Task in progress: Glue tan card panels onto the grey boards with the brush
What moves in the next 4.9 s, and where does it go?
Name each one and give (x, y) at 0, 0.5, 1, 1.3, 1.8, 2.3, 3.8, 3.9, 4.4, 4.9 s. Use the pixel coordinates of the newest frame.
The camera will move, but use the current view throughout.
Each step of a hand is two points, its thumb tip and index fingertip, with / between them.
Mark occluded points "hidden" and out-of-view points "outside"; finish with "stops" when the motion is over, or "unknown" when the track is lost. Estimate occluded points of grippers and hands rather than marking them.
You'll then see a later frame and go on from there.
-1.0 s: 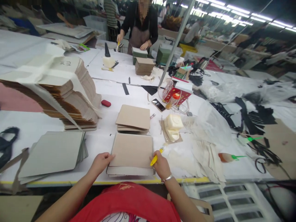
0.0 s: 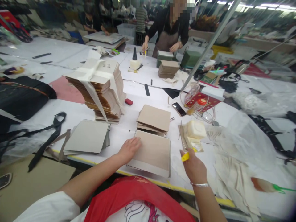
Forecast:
yellow-handled glue brush: (186, 155) (151, 133) (193, 148) (185, 143) (171, 153) (172, 141) (167, 142) (169, 141) (197, 160) (203, 149)
grey board: (87, 136) (87, 136) (87, 136) (87, 136) (87, 136) (87, 136) (83, 132) (98, 131) (150, 151) (152, 154)
off-white fabric strip: hidden hidden (183, 158) (172, 150) (154, 150) (153, 136) (150, 137) (150, 137) hidden hidden
left hand: (136, 148)/(141, 144) (142, 156)/(144, 147) (145, 155)/(147, 146) (163, 144)/(169, 153) (146, 142)/(144, 145) (141, 134)/(137, 136) (84, 146)/(87, 140) (93, 147)/(95, 140) (156, 180)/(163, 168) (157, 178)/(163, 169)
right hand: (182, 152)/(186, 150) (147, 131)/(146, 133) (190, 144)/(187, 142) (188, 143)/(180, 138) (165, 153)/(165, 153) (167, 140)/(169, 139) (163, 139)/(164, 135) (162, 141)/(164, 138) (195, 157)/(194, 154) (201, 146)/(199, 147)

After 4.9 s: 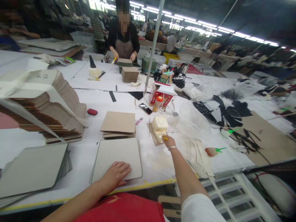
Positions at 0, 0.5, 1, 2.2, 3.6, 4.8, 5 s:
yellow-handled glue brush: (165, 138) (171, 141) (114, 117) hidden (141, 152) (139, 151) (139, 151)
tan card panel: (119, 122) (119, 122) (119, 122) (105, 112) (116, 155) stops
left hand: (126, 184)/(131, 171) (119, 138)/(122, 131) (119, 129)/(121, 127) (96, 124)/(95, 121) (95, 165)/(93, 172) (94, 165)/(92, 171) (93, 165)/(91, 169)
right hand: (163, 136)/(162, 137) (167, 138)/(166, 139) (113, 112)/(113, 117) unknown

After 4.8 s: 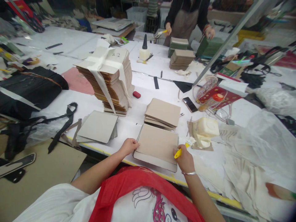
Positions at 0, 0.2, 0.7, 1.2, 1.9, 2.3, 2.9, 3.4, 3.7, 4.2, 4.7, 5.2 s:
yellow-handled glue brush: (182, 150) (182, 150) (157, 131) (207, 173) (198, 173) (212, 159) (212, 149) (180, 139) (180, 137) (183, 137) (186, 142) (177, 151)
grey board: (98, 126) (98, 126) (98, 126) (98, 126) (98, 126) (98, 126) (98, 126) (98, 126) (98, 126) (98, 126) (97, 128) (148, 139)
off-white fabric strip: hidden hidden hidden hidden hidden (200, 170) (181, 147) (160, 132) (160, 132) (159, 132) (159, 132) hidden
left hand: (139, 144)/(137, 148) (138, 144)/(136, 146) (142, 148)/(148, 147) (141, 148)/(147, 146) (146, 148)/(149, 142) (170, 154)/(176, 148) (168, 152)/(166, 151) (147, 129)/(144, 131) (148, 128)/(144, 131) (145, 128)/(141, 129) (94, 144)/(99, 138) (150, 161)/(158, 158)
right hand: (174, 150)/(177, 148) (175, 150)/(179, 149) (156, 127)/(155, 129) (203, 169)/(204, 168) (196, 169)/(195, 166) (206, 153)/(209, 154) (200, 144)/(204, 143) (174, 137)/(177, 135) (174, 136)/(176, 134) (175, 136)/(181, 133) (176, 139)/(183, 136) (169, 151)/(173, 150)

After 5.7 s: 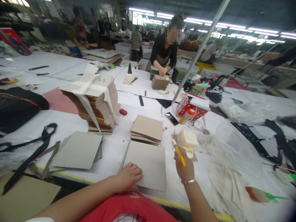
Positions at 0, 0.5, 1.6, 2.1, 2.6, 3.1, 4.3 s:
yellow-handled glue brush: (179, 154) (149, 115) (172, 146) (175, 177) (171, 177) (170, 179) (142, 146)
tan card panel: (148, 127) (148, 127) (149, 117) (146, 157) (144, 160) stops
left hand: (138, 190)/(142, 177) (151, 140)/(151, 134) (145, 128)/(145, 125) (126, 157)/(127, 160) (127, 160)/(123, 166) (128, 161)/(123, 167) (129, 164)/(133, 162)
right hand: (174, 151)/(174, 147) (146, 113)/(146, 117) (167, 144)/(168, 143) (167, 174)/(170, 173) (163, 175)/(167, 175) (164, 175)/(166, 174) (142, 144)/(140, 144)

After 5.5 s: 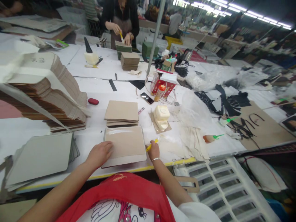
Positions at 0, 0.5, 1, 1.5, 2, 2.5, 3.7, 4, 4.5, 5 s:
yellow-handled glue brush: (152, 146) (159, 140) (133, 142) (140, 131) (147, 125) (137, 133) (140, 125) (140, 124) (149, 126) (145, 119)
grey board: (42, 157) (42, 157) (42, 157) (42, 157) (42, 157) (42, 157) (42, 157) (42, 157) (42, 157) (28, 162)
off-white fabric strip: hidden (153, 148) (118, 140) (120, 133) (124, 145) (120, 150) (120, 129) stops
left hand: (111, 151)/(113, 146) (117, 145)/(117, 133) (113, 136)/(113, 139) (108, 133)/(107, 137) (113, 145)/(113, 148) (115, 145)/(114, 147) (109, 130)/(106, 135) (109, 131)/(106, 135) (81, 143)/(77, 141) (40, 171)/(47, 161)
right hand: (149, 146)/(151, 143) (153, 139)/(155, 137) (129, 145)/(130, 139) (137, 132)/(138, 129) (144, 121)/(142, 122) (131, 136)/(133, 132) (134, 126)/(137, 124) (134, 126)/(137, 124) (139, 128)/(145, 123) unknown

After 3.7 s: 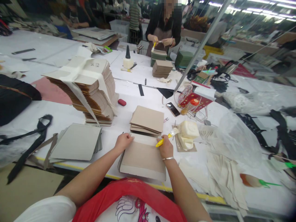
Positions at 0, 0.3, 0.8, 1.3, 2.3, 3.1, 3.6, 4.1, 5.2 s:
yellow-handled glue brush: (165, 139) (165, 139) (176, 144) (173, 136) (167, 118) (174, 114) (182, 140) (173, 135) (168, 163)
tan card panel: (148, 118) (148, 118) (148, 118) (148, 118) (148, 118) (148, 118) (151, 118) (146, 111) (144, 153)
grey board: (77, 141) (77, 141) (77, 141) (67, 147) (145, 159) (145, 159) (145, 159) (145, 159) hidden
left hand: (134, 137)/(130, 141) (133, 137)/(129, 141) (108, 143)/(105, 139) (74, 158)/(81, 152) (160, 147)/(159, 138) (153, 129)/(153, 125) (154, 129)/(151, 127) (142, 121)/(142, 117) (125, 155)/(122, 159)
right hand: (159, 139)/(161, 138) (159, 139)/(161, 138) (164, 143)/(172, 140) unknown

